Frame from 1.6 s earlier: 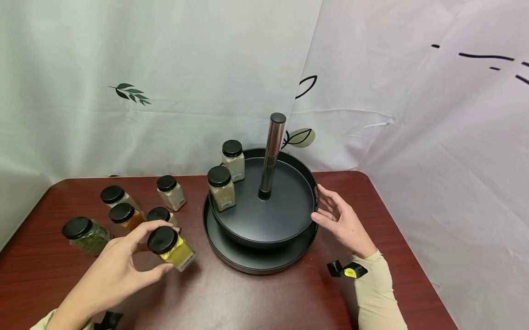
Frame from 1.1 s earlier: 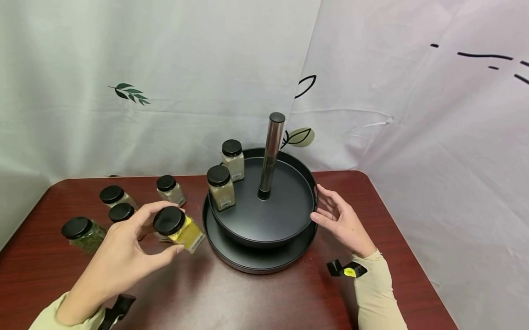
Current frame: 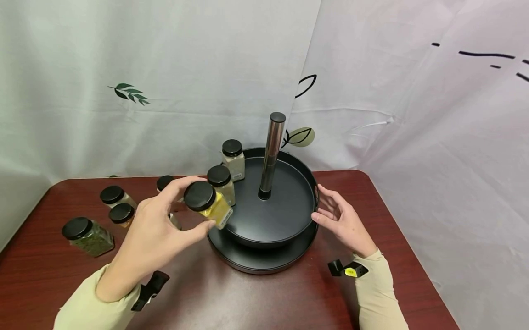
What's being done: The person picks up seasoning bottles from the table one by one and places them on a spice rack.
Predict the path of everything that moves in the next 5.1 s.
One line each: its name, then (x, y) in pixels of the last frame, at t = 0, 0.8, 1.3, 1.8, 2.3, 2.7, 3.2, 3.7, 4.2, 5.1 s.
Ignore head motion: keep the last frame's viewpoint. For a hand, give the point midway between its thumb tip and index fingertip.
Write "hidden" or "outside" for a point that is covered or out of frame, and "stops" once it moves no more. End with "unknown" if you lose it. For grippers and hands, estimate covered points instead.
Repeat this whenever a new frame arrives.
yellow spice jar with black lid: (209, 204) (228, 208) (232, 212) (233, 212) (234, 213) (235, 215) (228, 209) stops
left hand: (203, 205) (226, 207) (229, 210) (232, 211) (232, 212) (231, 214) (209, 219) (155, 222) (99, 227) (67, 232)

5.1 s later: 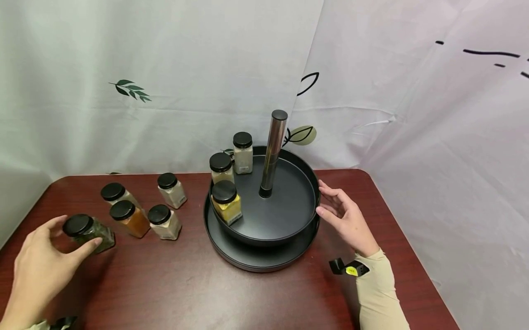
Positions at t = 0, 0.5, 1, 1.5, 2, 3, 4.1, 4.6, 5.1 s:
green herb jar with black lid: (89, 233) (89, 233) (88, 232) (88, 231) (88, 231) (72, 226) (112, 219) (138, 220) (170, 220)
left hand: (68, 229) (72, 232) (75, 230) (76, 233) (72, 233) (67, 226) (109, 223) (138, 224) (168, 225)

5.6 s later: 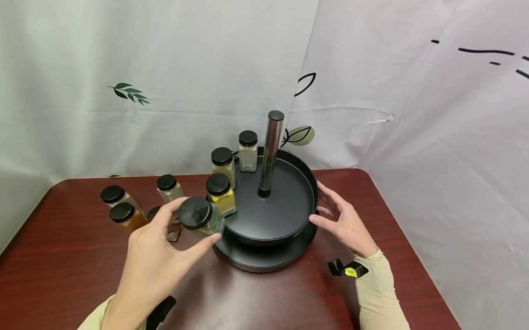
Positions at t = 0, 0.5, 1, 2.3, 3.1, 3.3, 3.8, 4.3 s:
green herb jar with black lid: (202, 217) (226, 212) (238, 211) (246, 216) (244, 217) (218, 195) stops
left hand: (198, 221) (224, 215) (239, 213) (248, 219) (239, 222) (229, 223) (188, 222) (143, 215)

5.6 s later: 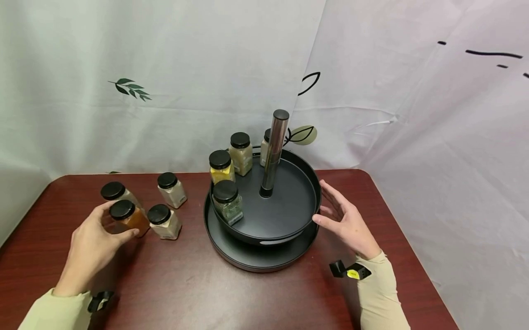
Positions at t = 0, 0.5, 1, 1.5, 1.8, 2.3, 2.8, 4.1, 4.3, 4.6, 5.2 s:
orange spice jar with black lid: (130, 218) (129, 218) (130, 219) (127, 222) (121, 222) (112, 214) (110, 205) (164, 203) (173, 201) (190, 200) (215, 195)
left hand: (118, 219) (121, 221) (120, 220) (117, 223) (113, 223) (103, 215) (99, 207) (160, 207) (169, 203) (184, 202) (208, 196)

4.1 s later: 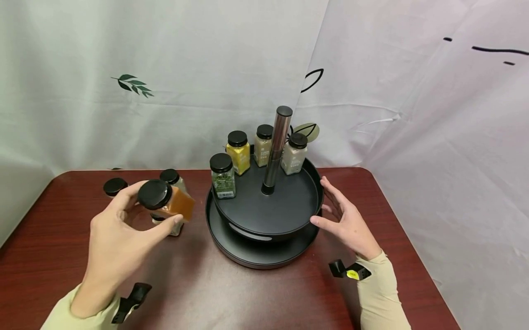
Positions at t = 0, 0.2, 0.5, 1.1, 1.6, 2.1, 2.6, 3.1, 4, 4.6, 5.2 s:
orange spice jar with black lid: (167, 200) (177, 199) (201, 200) (225, 196) (235, 195) (239, 197) (239, 199) (238, 200) (233, 190) stops
left hand: (162, 204) (171, 200) (186, 199) (210, 193) (224, 192) (229, 196) (228, 198) (228, 199) (188, 200) (163, 204) (155, 211)

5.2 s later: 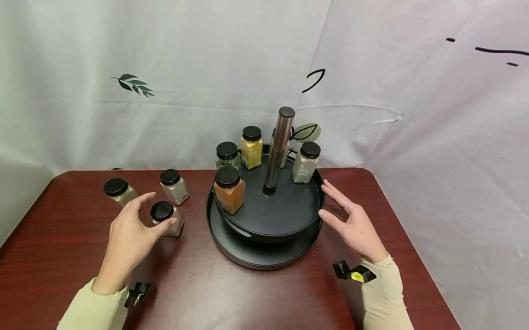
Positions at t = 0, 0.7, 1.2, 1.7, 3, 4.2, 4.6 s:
off-white spice jar with black lid: (167, 218) (168, 218) (168, 217) (169, 217) (173, 213) (198, 189) (215, 183)
left hand: (156, 207) (161, 211) (161, 217) (161, 218) (168, 214) (195, 189) (212, 183)

